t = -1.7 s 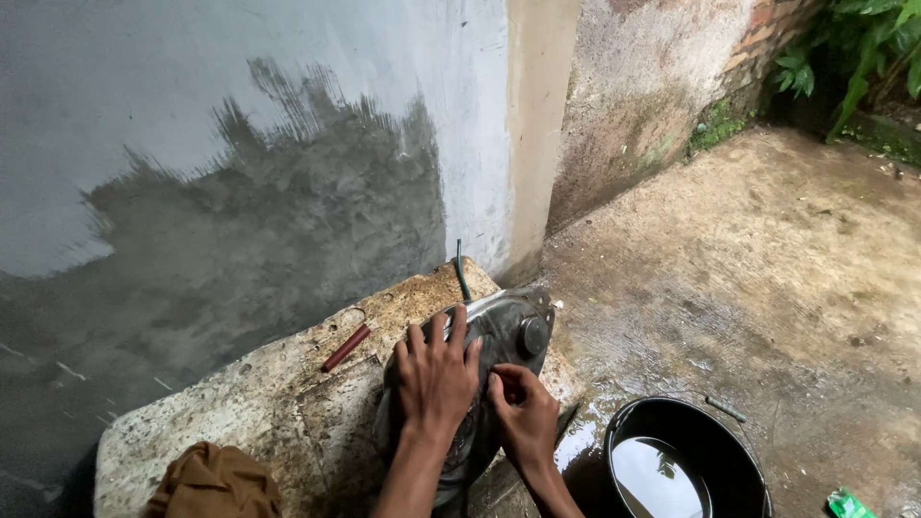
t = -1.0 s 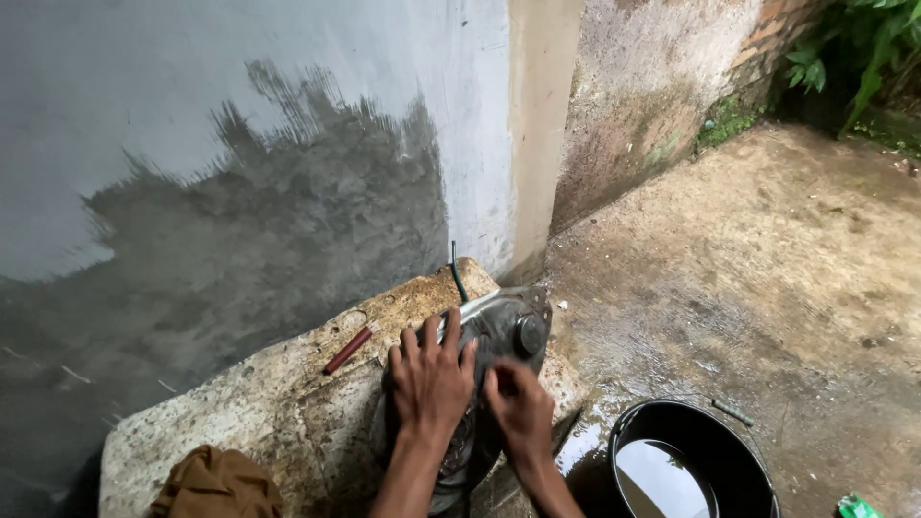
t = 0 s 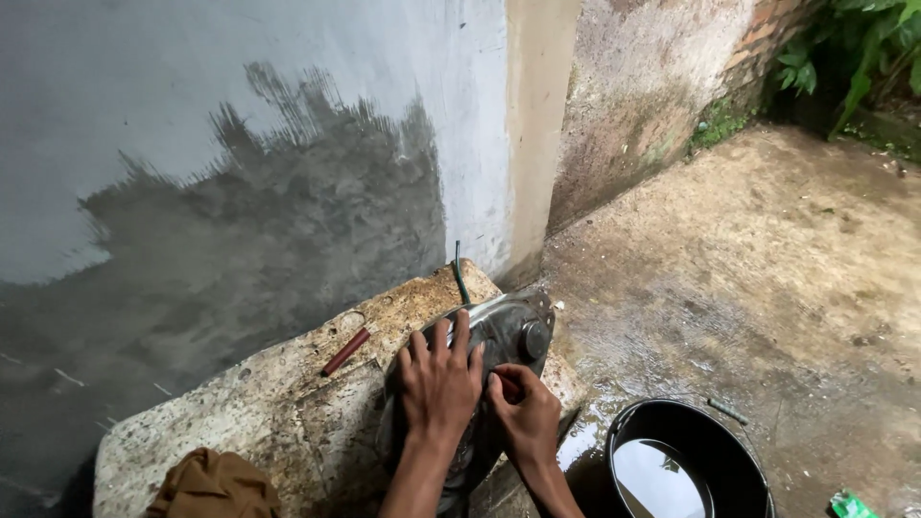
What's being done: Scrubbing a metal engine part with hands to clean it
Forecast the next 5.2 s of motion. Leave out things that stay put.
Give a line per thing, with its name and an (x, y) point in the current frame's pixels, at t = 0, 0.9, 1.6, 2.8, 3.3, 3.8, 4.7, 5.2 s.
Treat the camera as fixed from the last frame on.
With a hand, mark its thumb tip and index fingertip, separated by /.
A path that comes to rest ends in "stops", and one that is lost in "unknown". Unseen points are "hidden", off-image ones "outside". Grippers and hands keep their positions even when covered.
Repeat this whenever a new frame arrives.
right hand: (492, 385)/(496, 372) (499, 356)/(502, 341) (497, 356)/(498, 342) (496, 362)/(496, 351) (494, 393)/(493, 381) (497, 358)/(497, 346) (493, 382)/(494, 369) (509, 369)/(520, 347)

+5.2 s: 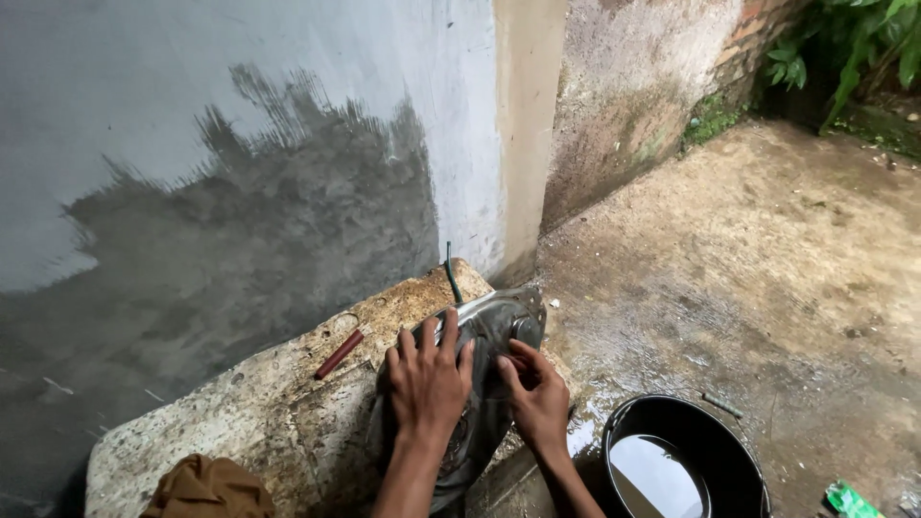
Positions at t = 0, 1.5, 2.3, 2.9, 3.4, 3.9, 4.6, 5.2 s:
right hand: (499, 368)/(510, 345) (481, 381)/(482, 367) (488, 395)/(488, 377) (491, 398)/(490, 377) (496, 398)/(492, 378) (489, 402)/(482, 376) (492, 417)/(495, 390) (494, 408)/(492, 389)

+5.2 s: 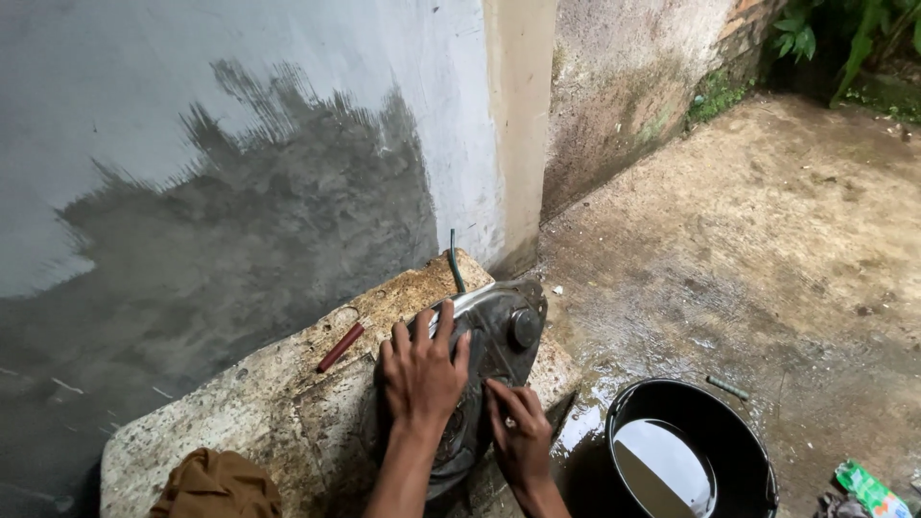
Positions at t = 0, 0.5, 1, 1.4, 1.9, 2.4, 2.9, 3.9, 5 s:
right hand: (491, 400)/(488, 382) (482, 394)/(481, 377) (474, 388)/(475, 371) (485, 398)/(484, 381) (479, 386)/(478, 369) (476, 381)/(477, 368) (485, 402)/(480, 378) (495, 401)/(491, 375) (490, 412)/(484, 384)

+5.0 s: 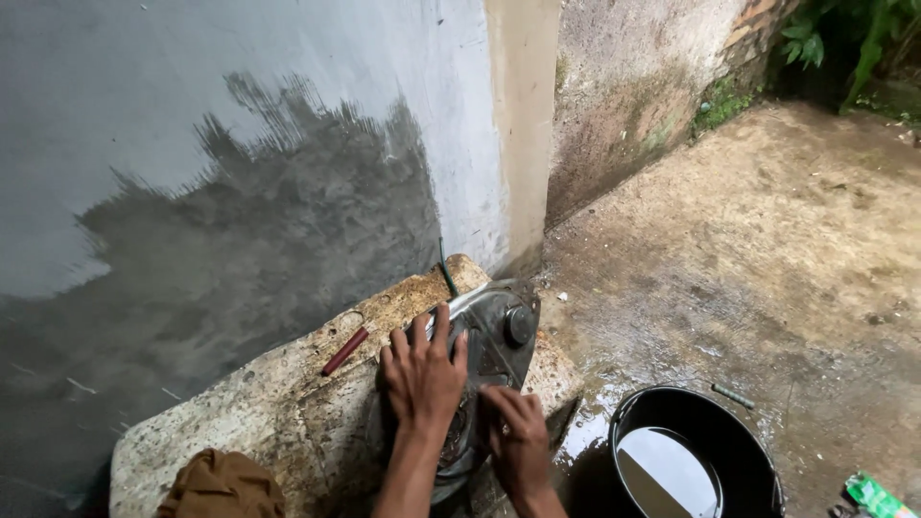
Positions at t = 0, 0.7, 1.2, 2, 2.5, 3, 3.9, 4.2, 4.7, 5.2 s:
left hand: (461, 333)/(439, 304) (462, 334)/(440, 305) (461, 332)/(437, 304) (461, 334)/(438, 304) (460, 334)/(439, 305) (454, 333)/(431, 305) (464, 329)/(445, 298) (463, 327)/(444, 296) (463, 324)/(445, 295) (478, 321)/(457, 291)
right hand: (491, 415)/(485, 387) (495, 405)/(491, 378) (487, 398)/(484, 376) (479, 407)/(478, 381) (486, 421)/(478, 385) (483, 406)/(481, 378) (519, 394)/(516, 380) (530, 385)/(522, 375) (531, 404)/(514, 382) (534, 406)/(519, 383)

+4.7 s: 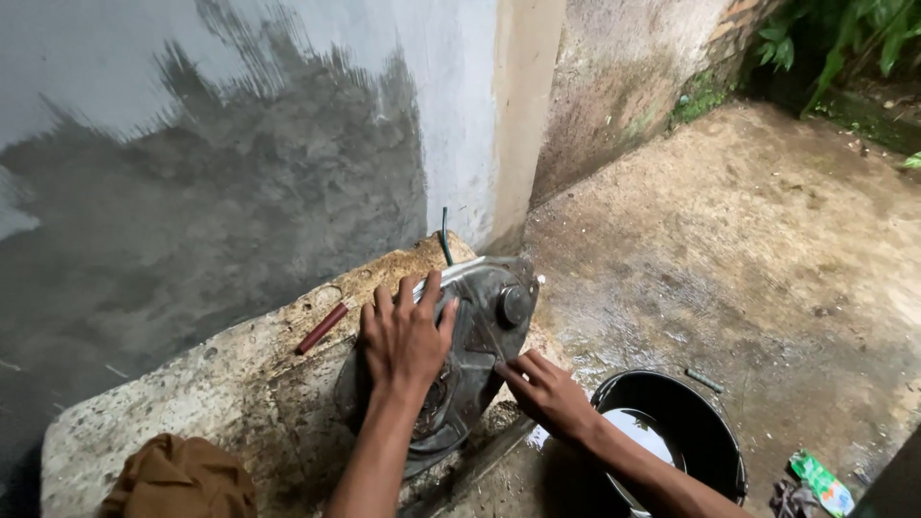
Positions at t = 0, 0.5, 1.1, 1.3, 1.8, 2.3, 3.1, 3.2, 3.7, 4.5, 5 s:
left hand: (451, 302)/(432, 270) (465, 299)/(444, 267) (469, 299)/(447, 267) (469, 299)/(447, 265) (467, 300)/(447, 269) (461, 300)/(437, 274) (464, 300)/(442, 274) (464, 299)/(441, 269) (461, 296)/(439, 267) stops

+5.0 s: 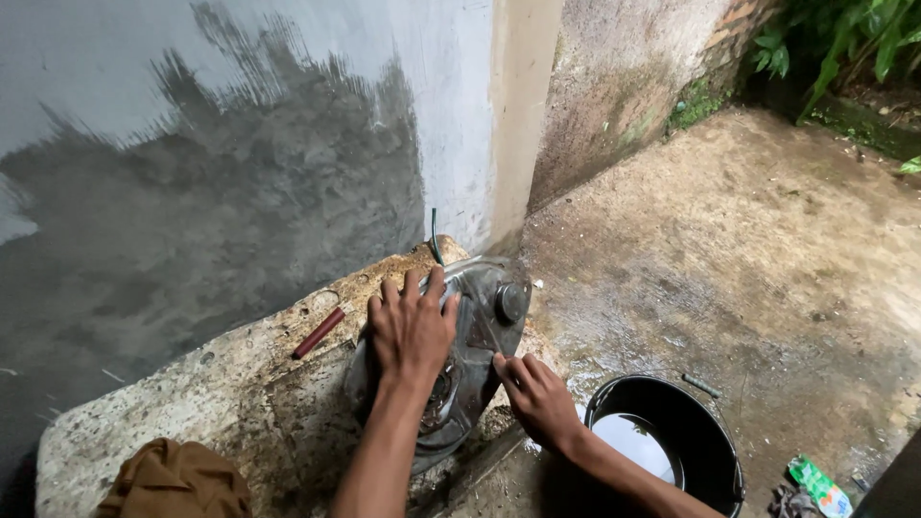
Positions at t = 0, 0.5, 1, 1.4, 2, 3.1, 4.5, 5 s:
right hand: (512, 385)/(498, 354) (510, 379)/(498, 354) (516, 371)/(498, 346) (501, 364)/(488, 344) (509, 368)/(494, 346) (514, 374)/(499, 351) (501, 368)/(486, 351) (507, 369)/(492, 351)

